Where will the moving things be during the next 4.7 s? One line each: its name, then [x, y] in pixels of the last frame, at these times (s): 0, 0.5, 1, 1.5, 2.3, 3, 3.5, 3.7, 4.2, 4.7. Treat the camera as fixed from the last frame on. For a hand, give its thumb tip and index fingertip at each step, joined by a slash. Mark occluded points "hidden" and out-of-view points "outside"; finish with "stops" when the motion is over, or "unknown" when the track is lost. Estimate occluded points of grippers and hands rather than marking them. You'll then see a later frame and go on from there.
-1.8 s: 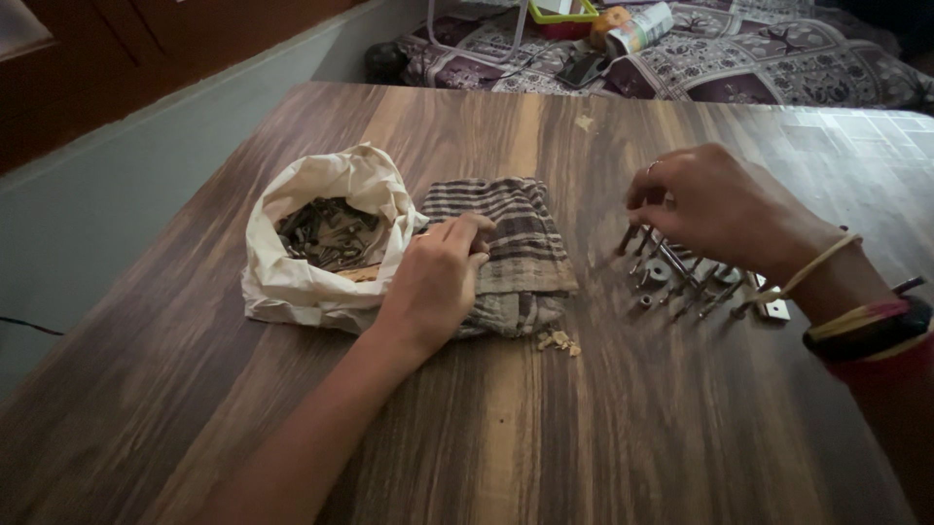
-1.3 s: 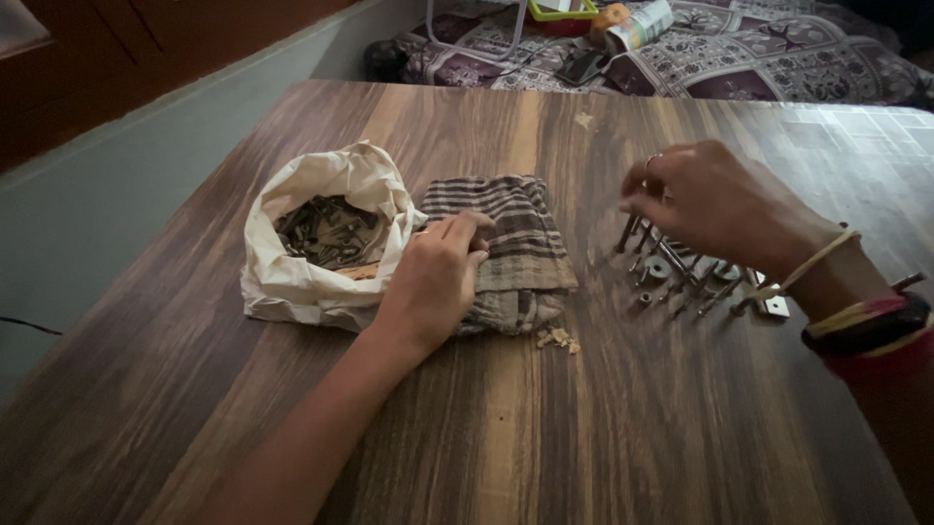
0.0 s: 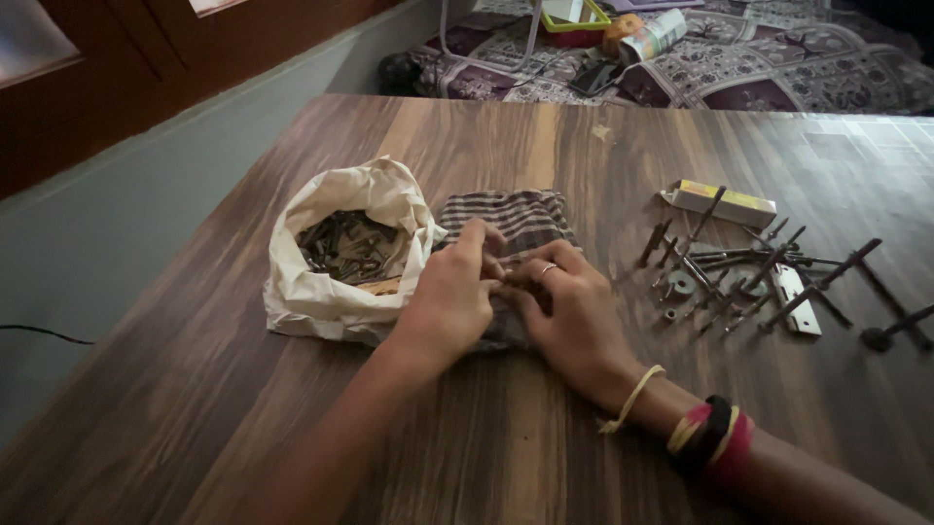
small dark screw: hidden hidden [511, 262] [518, 263] hidden hidden hidden [644, 307] [641, 306] hidden
left hand: [491, 282]/[497, 246] [498, 280]/[511, 259] [502, 269]/[511, 251] [499, 269]/[524, 245] [525, 262]/[520, 243] [530, 270]/[524, 258] [529, 277]/[529, 261] [532, 276]/[529, 263] stops
right hand: [509, 292]/[513, 280] [529, 269]/[527, 255] [526, 276]/[526, 268] [532, 279]/[527, 267] [553, 270]/[548, 260] [648, 287]/[650, 281] [645, 293]/[657, 290] [644, 294]/[654, 288] [639, 295]/[651, 286] [574, 275]/[584, 265]

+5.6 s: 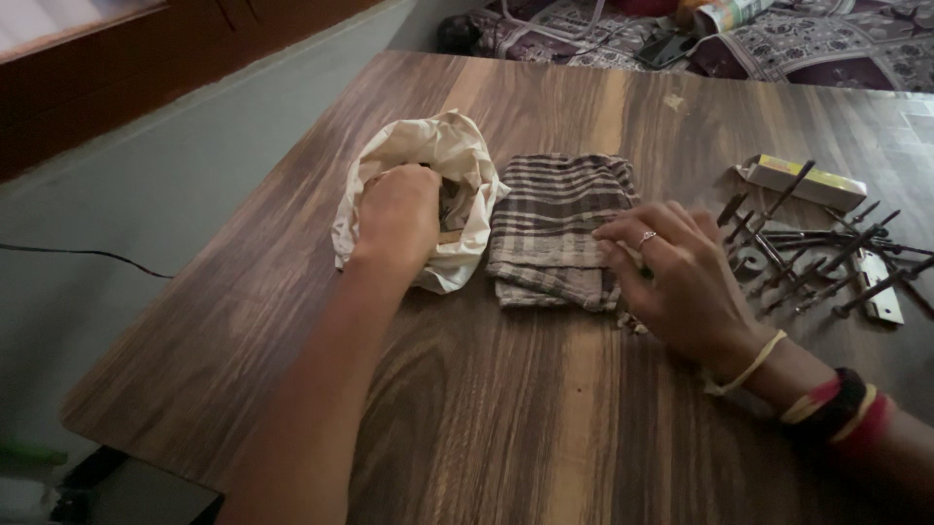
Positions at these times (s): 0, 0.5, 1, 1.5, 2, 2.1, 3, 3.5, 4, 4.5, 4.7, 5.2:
small metal screw: hidden hidden hidden [512, 182] [599, 231] [602, 229] hidden hidden hidden [603, 218] [603, 222] hidden
left hand: [420, 194]/[429, 193] [420, 202]/[428, 193] [434, 193]/[442, 182] [496, 188]/[506, 180] [584, 236]/[593, 231] [583, 232]/[592, 226] [606, 234]/[608, 211] [614, 235]/[621, 213] [604, 228]/[609, 221] [593, 226]/[600, 209] [595, 223]/[600, 208] [605, 229]/[602, 215]
right hand: [608, 249]/[605, 242] [608, 254]/[605, 243] [606, 258]/[600, 245] [597, 252]/[602, 229] [607, 245]/[612, 223] [613, 239]/[616, 222] [627, 235]/[634, 220] [625, 236]/[633, 224] [633, 241]/[636, 232] [620, 243]/[613, 225] [613, 242]/[614, 224] [739, 180]/[739, 167]

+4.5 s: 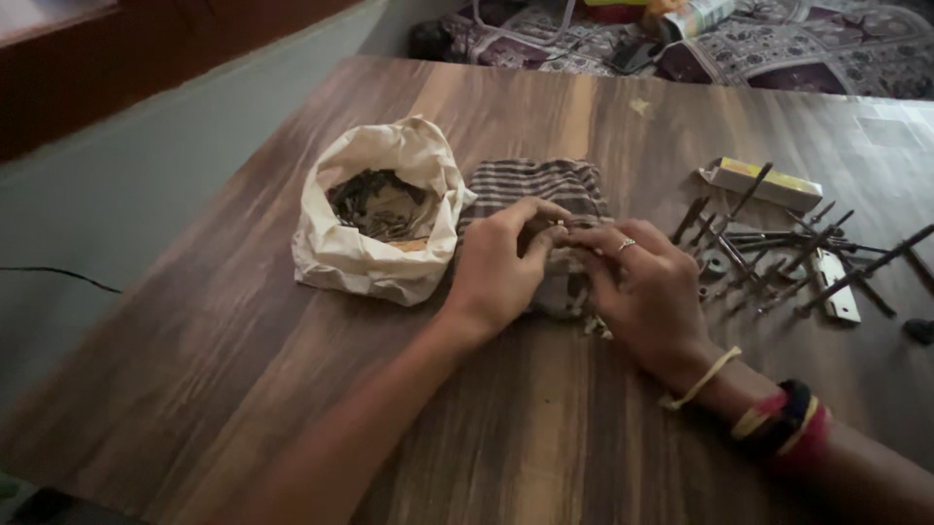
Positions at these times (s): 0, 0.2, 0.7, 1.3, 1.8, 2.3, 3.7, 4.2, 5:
small metal screw: [563, 229] [563, 233] hidden hidden [706, 310] stops
small silver screw: hidden hidden [564, 236] [562, 234] [563, 232] hidden hidden hidden [684, 299]
left hand: [556, 236]/[563, 219] [558, 233]/[562, 218] [567, 239]/[565, 225] [566, 240]/[565, 225] [566, 237]/[564, 220] [579, 250]/[587, 226] [592, 247]/[587, 234] [591, 261]/[588, 245] [601, 271]/[593, 225]
right hand: [582, 253]/[575, 235] [575, 252]/[575, 234] [694, 190]/[695, 177] [724, 294]/[724, 300] [712, 301]/[712, 301] [656, 249]/[662, 244] [682, 275]/[691, 280] [681, 290]/[693, 298] [623, 258]/[626, 247]

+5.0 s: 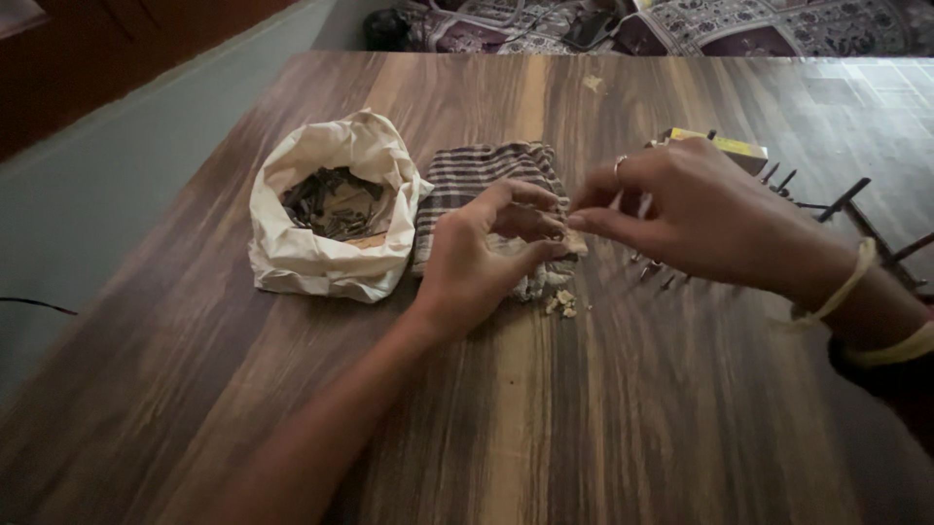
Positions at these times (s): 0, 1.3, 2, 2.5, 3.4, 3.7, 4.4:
left hand: [558, 250]/[548, 203] [534, 225]/[538, 207] [534, 230]/[538, 207] stops
right hand: [580, 234]/[584, 223] [665, 252]/[670, 248] [649, 258]/[663, 255] [655, 255]/[662, 250] [652, 252]/[664, 252] [653, 257]/[668, 249] [647, 259]/[669, 256]

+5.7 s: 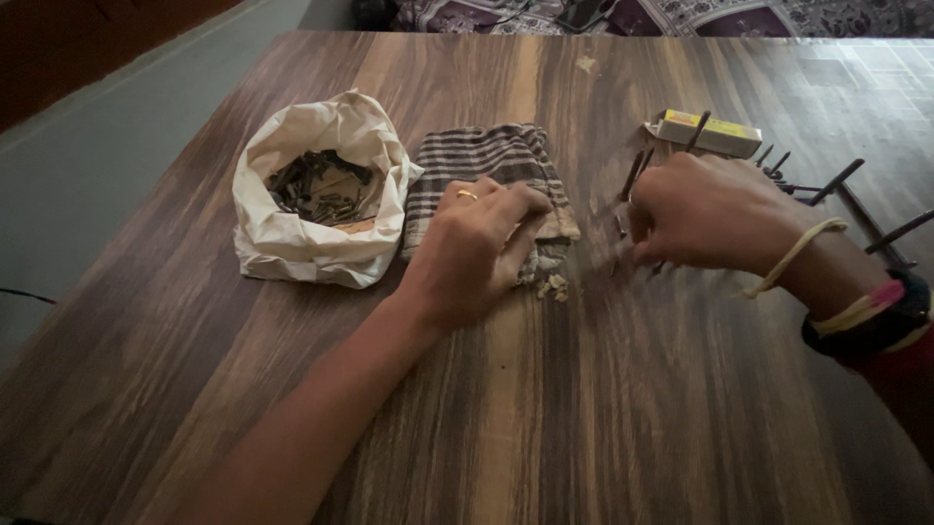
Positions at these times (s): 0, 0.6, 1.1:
left hand: [541, 228]/[543, 214] [542, 233]/[547, 219] [559, 271]/[565, 232]
right hand: [634, 255]/[657, 248] [629, 254]/[648, 247] [646, 238]/[667, 233]

